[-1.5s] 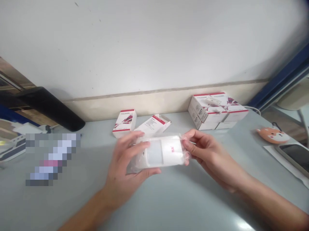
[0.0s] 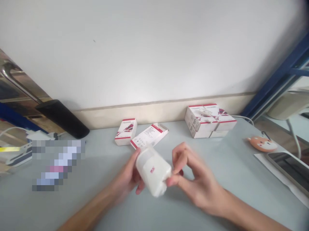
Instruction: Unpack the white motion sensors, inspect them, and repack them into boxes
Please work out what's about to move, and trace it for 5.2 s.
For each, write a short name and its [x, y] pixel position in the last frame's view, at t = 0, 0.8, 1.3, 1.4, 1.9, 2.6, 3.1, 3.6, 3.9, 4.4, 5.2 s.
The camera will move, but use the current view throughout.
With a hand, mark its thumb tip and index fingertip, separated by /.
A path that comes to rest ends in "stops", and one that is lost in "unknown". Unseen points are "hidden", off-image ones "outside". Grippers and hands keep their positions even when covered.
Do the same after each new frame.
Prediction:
white motion sensor in plastic bag: [153, 171] [185, 127] [177, 136] [176, 136] [175, 136] [166, 141] [168, 160] [166, 156] [156, 147] hidden hidden
open white and red carton: [149, 136] [158, 137] [157, 158] [158, 158] [158, 157] [156, 155] [165, 168] [164, 163] [155, 152] [161, 156] [155, 157]
small clear bag of screws: [207, 112] [207, 112] [207, 112] [207, 112] [207, 112] [207, 112] [207, 112] [207, 112] [206, 117] [192, 127] [163, 147]
left hand: [141, 147]/[151, 170] [162, 143]/[162, 127] [160, 162]/[162, 145] [161, 163]/[161, 145] [162, 163]/[159, 144] [160, 162]/[151, 140] [166, 176]/[162, 153] [164, 170]/[158, 144] [154, 156]/[148, 140] [157, 160]/[164, 150] [157, 158]/[151, 142]
right hand: [167, 182]/[175, 176] [177, 145]/[179, 121] [173, 159]/[173, 129] [175, 159]/[171, 131] [178, 150]/[190, 117] [175, 159]/[169, 161] [177, 151]/[187, 128] [205, 121]/[205, 114] [207, 119]/[209, 118] [171, 162]/[172, 163] [173, 165]/[162, 156]

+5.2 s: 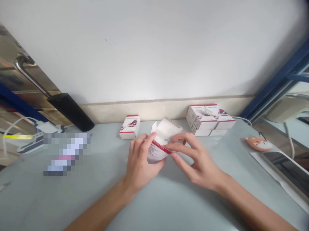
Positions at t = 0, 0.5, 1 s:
open white and red carton: [158, 149] [158, 148] [165, 154]
right hand: [174, 156]/[165, 147] [175, 155]/[167, 151] [186, 148]/[183, 135]

